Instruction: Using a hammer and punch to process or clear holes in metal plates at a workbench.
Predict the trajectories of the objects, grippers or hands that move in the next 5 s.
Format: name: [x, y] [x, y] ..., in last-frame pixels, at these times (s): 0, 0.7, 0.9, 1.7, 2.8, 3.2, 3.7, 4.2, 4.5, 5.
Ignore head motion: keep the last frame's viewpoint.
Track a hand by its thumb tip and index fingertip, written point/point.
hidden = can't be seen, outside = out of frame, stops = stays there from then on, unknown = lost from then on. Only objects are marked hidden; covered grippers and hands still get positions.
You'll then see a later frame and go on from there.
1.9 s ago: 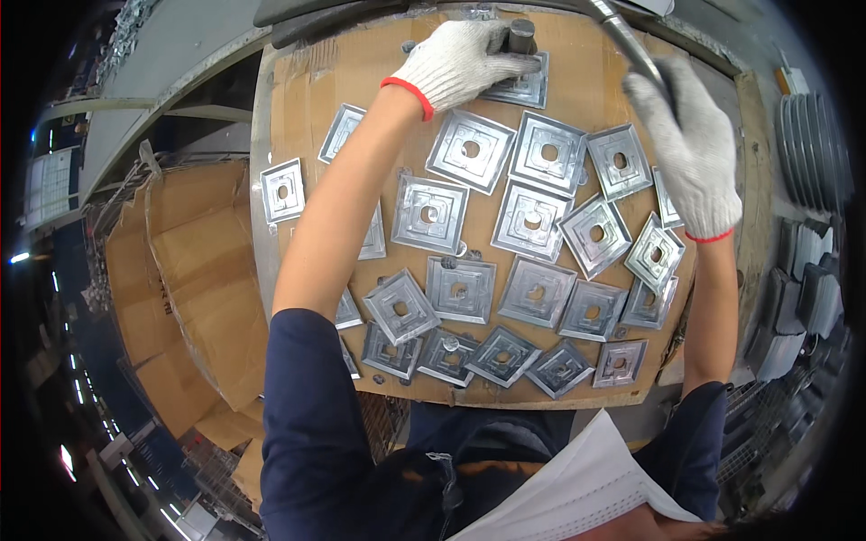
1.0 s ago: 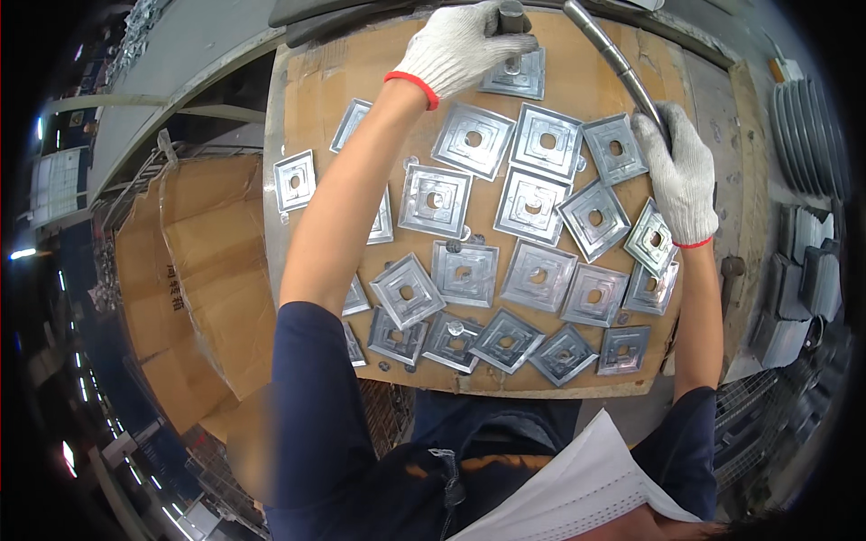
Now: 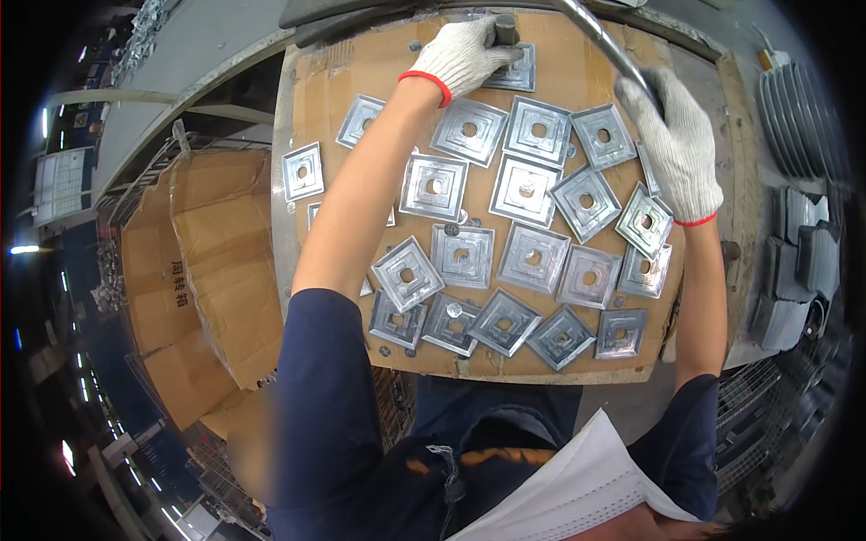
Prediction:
short steel punch: [505, 32] [503, 19] [505, 32] [517, 28] [597, 69] stops
long steel striking rod: [612, 51] [585, 84] [599, 50] [616, 82] [656, 97] stops
square metal plate with hole: [507, 66] [507, 66] [507, 66] [507, 66] [505, 61] [505, 60] [506, 176] [455, 357] [453, 357] [424, 353]
pneumatic filing tool: hidden hidden hidden [701, 255] [701, 255] [701, 255] [701, 255] [674, 387] [589, 409] [541, 405]
left hand: [522, 56]/[497, 39] [522, 48]/[506, 37] [514, 52]/[501, 38] [526, 53]/[511, 38] [573, 56]/[555, 20] [531, 82]/[496, 60] [492, 167]/[504, 147] [342, 335]/[474, 296] [345, 339]/[473, 303] [320, 343]/[436, 303]
right hand: [622, 84]/[634, 82] [604, 108]/[617, 117] [602, 70]/[615, 75] [621, 124]/[633, 128] [730, 162]/[735, 161] [681, 270]/[692, 277] [706, 274]/[712, 267] [678, 417]/[654, 382] [618, 455]/[574, 404] [537, 440]/[556, 395]

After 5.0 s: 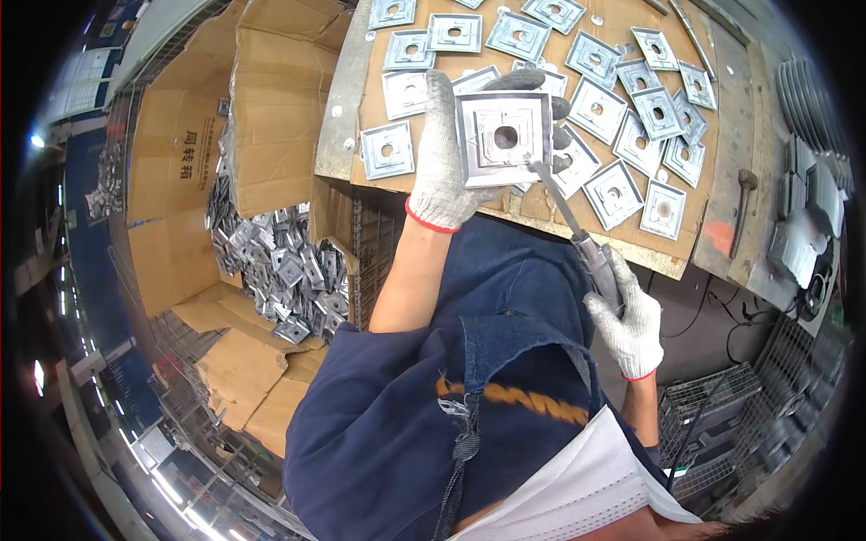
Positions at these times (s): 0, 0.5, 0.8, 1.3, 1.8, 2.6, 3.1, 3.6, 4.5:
square metal plate with hole: [505, 137] [503, 140] [508, 142] [505, 144] [513, 153] [515, 153] [517, 154] [452, 156] hidden
pneumatic filing tool: [593, 260] [592, 259] [592, 261] [589, 263] [603, 247] [604, 251] [605, 249] [689, 244] [737, 222]
left hand: [416, 74]/[533, 80] [418, 76]/[533, 83] [426, 76]/[534, 85] [427, 79]/[537, 90] [438, 79]/[545, 100] [439, 77]/[549, 100] [446, 81]/[547, 101] [382, 102]/[462, 107] [281, 276]/[279, 276]
right hand: [586, 303]/[609, 250] [585, 301]/[605, 249] [585, 302]/[605, 251] [581, 304]/[603, 252] [592, 285]/[618, 235] [585, 300]/[619, 238] [592, 293]/[620, 242] [664, 278]/[698, 232] [647, 220]/[691, 199]

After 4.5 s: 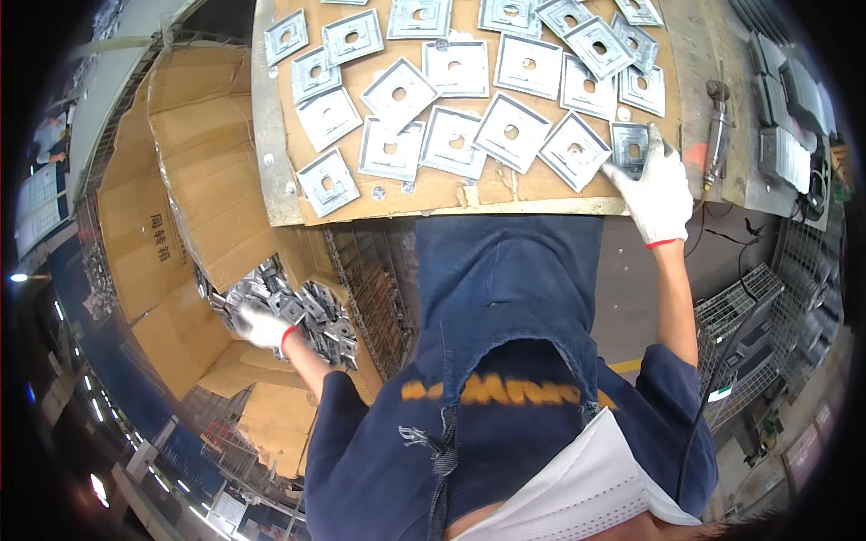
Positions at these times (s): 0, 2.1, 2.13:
square metal plate with hole: [399, 95] [390, 151] [391, 151]
square metal plate with hole: [599, 47] outside outside
left hand: [281, 325]/[280, 324] [391, 179]/[402, 110] [389, 179]/[399, 110]
right hand: [619, 164]/[661, 128] [566, 31]/outside [562, 31]/outside

